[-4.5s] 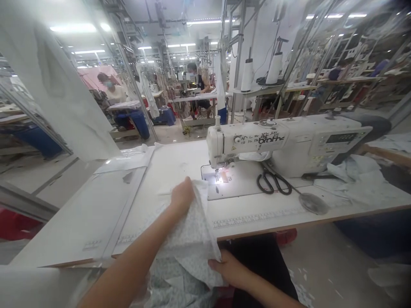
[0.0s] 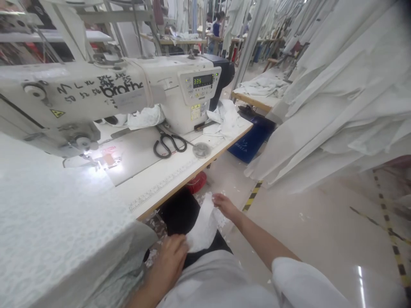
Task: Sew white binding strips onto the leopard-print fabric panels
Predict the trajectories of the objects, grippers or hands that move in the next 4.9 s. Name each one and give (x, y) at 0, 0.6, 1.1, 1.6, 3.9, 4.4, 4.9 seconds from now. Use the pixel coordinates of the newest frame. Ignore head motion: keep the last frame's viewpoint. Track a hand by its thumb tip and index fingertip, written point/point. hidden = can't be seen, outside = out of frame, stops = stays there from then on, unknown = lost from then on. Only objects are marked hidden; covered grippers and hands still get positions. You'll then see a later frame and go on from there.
leopard-print fabric panel: (55, 222) (55, 222) (55, 222) (55, 222) (49, 265) (46, 256) (33, 265)
white binding strip: (202, 227) (179, 207) (80, 266) (86, 245) (116, 225) (110, 222) (111, 223)
white binding strip: (205, 233) (186, 267) stops
left hand: (185, 251)/(192, 251) (190, 274)/(202, 265) (69, 247)/(84, 239) outside (92, 191)/(98, 179) (89, 187)/(97, 175) (94, 202)/(99, 190)

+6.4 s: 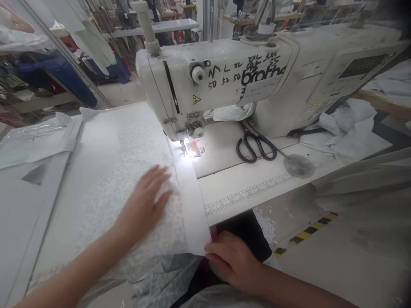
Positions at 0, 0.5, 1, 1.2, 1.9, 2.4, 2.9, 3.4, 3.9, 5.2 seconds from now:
leopard-print fabric panel: (141, 205) (128, 215) (132, 195) (129, 198) (126, 196) (131, 208) (136, 202) (135, 206) (125, 217) (122, 146)
white binding strip: (191, 201) (192, 214) (186, 195) (187, 196) (191, 196) (194, 201) (195, 195) (195, 199) (192, 207) (163, 135)
left hand: (171, 191)/(171, 175) (191, 216)/(193, 194) (183, 177)/(183, 162) (180, 163)/(179, 152) (163, 238)/(172, 208) (197, 268)/(208, 264) (204, 275)/(216, 267) (203, 277)/(217, 270) (188, 228)/(193, 216) (178, 173)/(184, 162)
right hand: (213, 256)/(204, 253) (212, 258)/(203, 266) (196, 196)/(194, 207) (192, 178)/(189, 188) (226, 252)/(211, 253) (215, 259)/(215, 261) (222, 272)/(225, 283) (235, 270)/(228, 266) (222, 267)/(213, 278) (188, 162)/(185, 164)

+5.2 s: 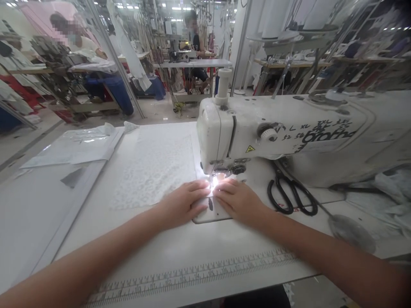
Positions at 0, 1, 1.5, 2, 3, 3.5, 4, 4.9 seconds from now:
leopard-print fabric panel: (157, 167) (156, 163) (161, 164) (150, 236) (158, 235) (155, 239) (138, 250) (74, 292)
white binding strip: (197, 163) (196, 159) (198, 162) (157, 200) (147, 195) (146, 189) (140, 211) (120, 287)
black-handled scissors: (289, 192) (289, 192) (289, 192) (289, 192) (289, 192) (289, 192) (285, 185) outside
left hand: (206, 207)/(213, 195) (205, 201)/(213, 189) (183, 172)/(184, 159) unknown
right hand: (219, 197)/(214, 198) (220, 197)/(213, 193) (229, 191)/(224, 186) (220, 224)/(213, 200) (221, 211)/(216, 190) (263, 191)/(264, 193) (286, 196)/(293, 192) outside

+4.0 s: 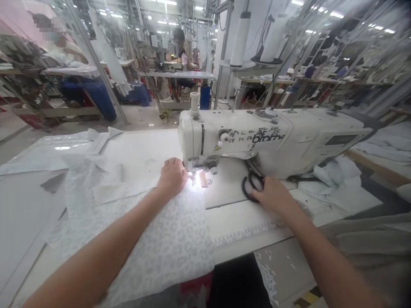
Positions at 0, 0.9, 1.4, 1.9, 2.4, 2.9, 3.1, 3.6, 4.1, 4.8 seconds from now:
leopard-print fabric panel: (126, 240) (71, 270) (86, 272) (84, 277) (79, 285) (86, 262) (102, 268) (103, 263) (100, 270) outside
white binding strip: (128, 205) (113, 260) (136, 263) (136, 261) (135, 267) (129, 222) (128, 229) (130, 220) (138, 246) (143, 269)
black-handled scissors: (254, 180) outside outside outside outside outside (265, 284) (264, 198) stops
right hand: (254, 188)/(259, 185) outside outside outside outside outside (253, 288)/(266, 285) (246, 217)/(244, 206) (218, 291)/(210, 262) outside

